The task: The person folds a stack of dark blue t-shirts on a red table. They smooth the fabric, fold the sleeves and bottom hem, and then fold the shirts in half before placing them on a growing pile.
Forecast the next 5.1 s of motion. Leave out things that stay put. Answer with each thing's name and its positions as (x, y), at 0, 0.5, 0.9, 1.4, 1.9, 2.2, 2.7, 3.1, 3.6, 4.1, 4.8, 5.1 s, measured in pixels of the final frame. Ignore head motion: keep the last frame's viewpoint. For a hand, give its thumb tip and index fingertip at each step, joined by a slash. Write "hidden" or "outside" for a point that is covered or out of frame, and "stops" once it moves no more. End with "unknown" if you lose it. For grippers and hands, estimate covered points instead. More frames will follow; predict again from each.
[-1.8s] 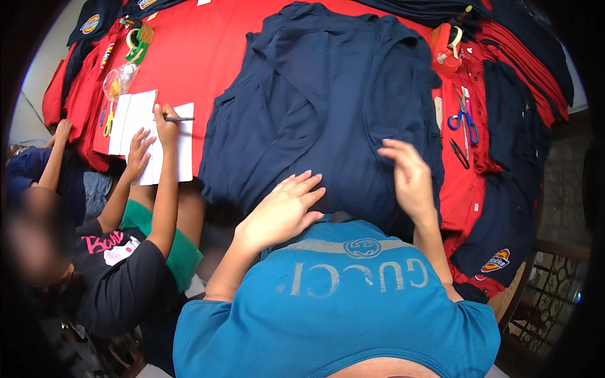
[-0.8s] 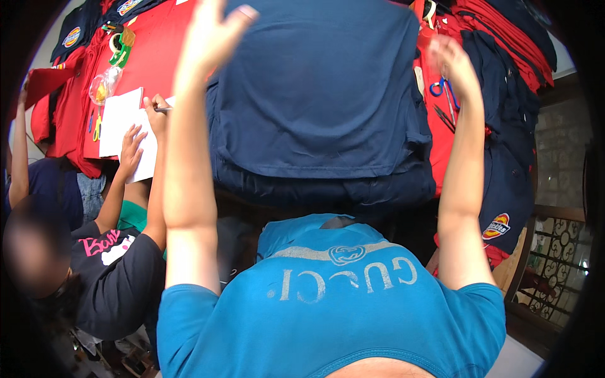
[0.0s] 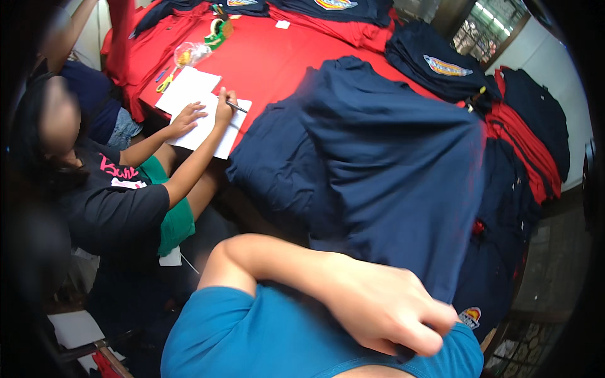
navy sleeveless shirt with Dickies logo: (397, 161) (360, 129) (369, 124) (366, 126) (350, 191) (334, 205) (347, 203) (350, 188) (353, 181) (351, 175) (336, 162) (338, 165)
left hand: (404, 347)/(416, 339) (274, 121)/(267, 121) (265, 130)/(265, 123) (239, 124)/(245, 110) (197, 239)/(201, 236) (219, 278)/(221, 276) (292, 172)/(290, 172) (316, 99)/(323, 102) (328, 75)/(342, 85) (343, 99)/(349, 105) (357, 166)/(378, 155) (350, 171)/(379, 159)
right hand: (445, 209)/(439, 199) (345, 116)/(346, 96) (428, 200)/(436, 185) (458, 208)/(458, 193) (410, 315)/(413, 312) (369, 328)/(368, 323) (424, 207)/(419, 207) (448, 157)/(424, 145) (451, 126)/(426, 119) (422, 137)/(415, 136) (361, 191)/(372, 160) (358, 197)/(364, 165)

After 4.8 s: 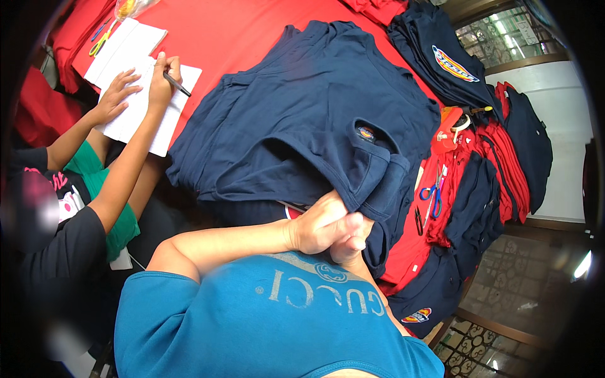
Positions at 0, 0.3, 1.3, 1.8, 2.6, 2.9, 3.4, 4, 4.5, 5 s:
navy sleeveless shirt with Dickies logo: (317, 184) (318, 187) (322, 199) (325, 202) (331, 209) (324, 206) (329, 198) (328, 196) (322, 200) (321, 212)
black thread snips: (418, 221) (418, 221) (418, 221) (418, 217) (408, 192) (369, 165) (420, 190) (390, 184) (436, 237) (390, 266)
left hand: (355, 219)/(375, 187) (346, 230)/(374, 189) (347, 154)/(347, 137) (344, 155)/(348, 137) (359, 161)/(361, 145) (357, 166)/(360, 151) (360, 122)/(360, 118) (377, 125)/(369, 129) (371, 116)/(351, 125) (247, 194)/(246, 176)
right hand: (348, 236)/(361, 180) (342, 240)/(348, 183) (391, 215)/(376, 193) (413, 219)/(421, 215) (400, 189)/(404, 176) (364, 174)/(373, 163) (414, 194)/(410, 185) (374, 173)/(391, 165) (424, 228)/(421, 231) (381, 265)/(382, 257)

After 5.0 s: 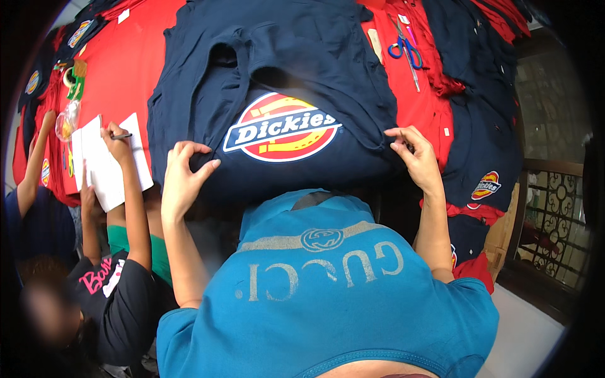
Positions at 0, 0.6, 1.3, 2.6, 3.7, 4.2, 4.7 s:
navy sleeveless shirt with Dickies logo: (288, 132) (280, 128) (296, 133) (265, 95) hidden outside outside
black thread snips: (405, 142) hidden hidden (390, 58) stops
left hand: (214, 164)/(204, 152) (187, 178)/(182, 170) (228, 183)/(219, 162) (150, 94)/(156, 92) unknown
right hand: (393, 146)/(389, 138) (363, 126)/(365, 125) (390, 150)/(385, 145) (385, 61)/(389, 52) unknown

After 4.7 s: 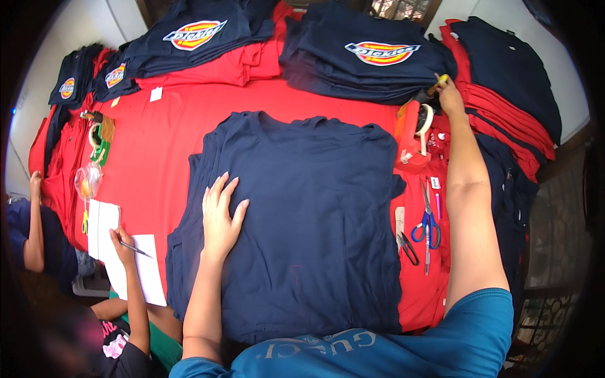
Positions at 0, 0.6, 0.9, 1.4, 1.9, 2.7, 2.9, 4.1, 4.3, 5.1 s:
navy sleeveless shirt, inside out: (302, 222) (302, 222) (299, 226) (287, 279) (291, 307) (290, 285) (288, 298) (268, 281) (271, 289) (290, 309)
left hand: (244, 202)/(235, 181) (192, 234)/(183, 225) (187, 223)/(181, 222) (161, 310)/(155, 295) (201, 255)/(194, 241) (213, 213)/(211, 207) (203, 277)/(206, 270) (204, 326)/(193, 322) (207, 335)/(202, 332) (278, 363)/(265, 344)
right hand: (438, 87)/(435, 72) (398, 240)/(402, 233) (396, 250)/(403, 242) (413, 312)/(417, 298) (399, 258)/(393, 245) (364, 201)/(369, 205) (373, 267)/(369, 261) (203, 236)/(197, 228) (221, 237)/(213, 234) (282, 344)/(282, 341)

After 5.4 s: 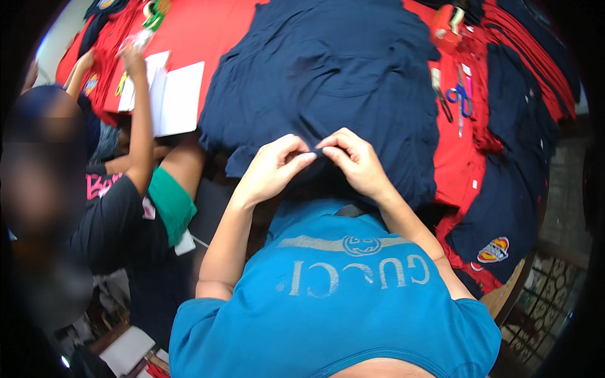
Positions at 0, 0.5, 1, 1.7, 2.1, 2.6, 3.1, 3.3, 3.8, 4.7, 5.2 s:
navy sleeveless shirt, inside out: (331, 128) (355, 134) (336, 130) (329, 121) (326, 132) (315, 134) (361, 144) (331, 92) (327, 56) (317, 52) (323, 41)
left hand: (312, 161)/(303, 157) (418, 72)/(417, 52) (303, 43)/(304, 30) (348, 117)/(349, 108) (296, 133)/(293, 133) (243, 159)/(245, 159) (254, 137)/(253, 123) (149, 13)/outside (223, 96)/(224, 77) (212, 85)/(215, 94) (203, 79)/(205, 85)
right hand: (328, 150)/(324, 147) (415, 186)/(425, 178) (347, 181)/(340, 161) (352, 167)/(355, 164) (358, 167)/(354, 159) (355, 162)/(352, 156) (507, 160)/(485, 141) (516, 35)/(503, 21) (440, 114)/(444, 96) (442, 116)/(438, 109) (442, 79)/(439, 83)

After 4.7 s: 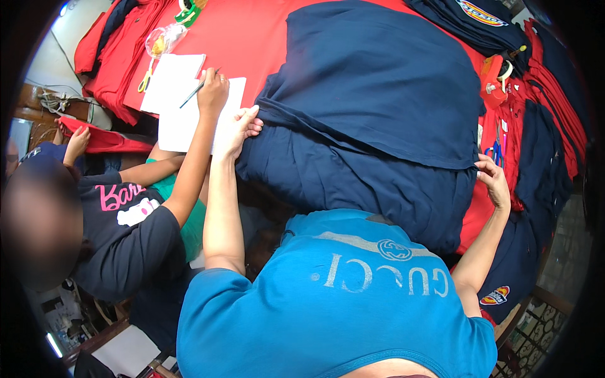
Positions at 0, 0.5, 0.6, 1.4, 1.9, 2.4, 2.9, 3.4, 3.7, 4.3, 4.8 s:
navy sleeveless shirt, inside out: (373, 90) (381, 78) (377, 76) (379, 78) (389, 83) (385, 96) (383, 89) (381, 92) (380, 88) (380, 88) (382, 117)
left hand: (256, 107)/(257, 116) (246, 98)/(247, 104) (244, 101)/(246, 106) (229, 103)/(244, 105) (248, 101)/(254, 98) (248, 134)/(249, 135) (353, 168)/(354, 148) (342, 165)/(349, 154) (348, 154)/(350, 152) (404, 185)/(402, 183) (347, 258)/(367, 251)
right hand: (478, 175)/(475, 167) (484, 137)/(481, 140) (483, 137)/(478, 140) (489, 144)/(481, 142) (483, 146)/(479, 142) (475, 180)/(471, 173) (407, 86)/(408, 85) (473, 95)/(473, 96) (465, 148)/(465, 146) (391, 219)/(390, 192) (425, 128)/(427, 122)

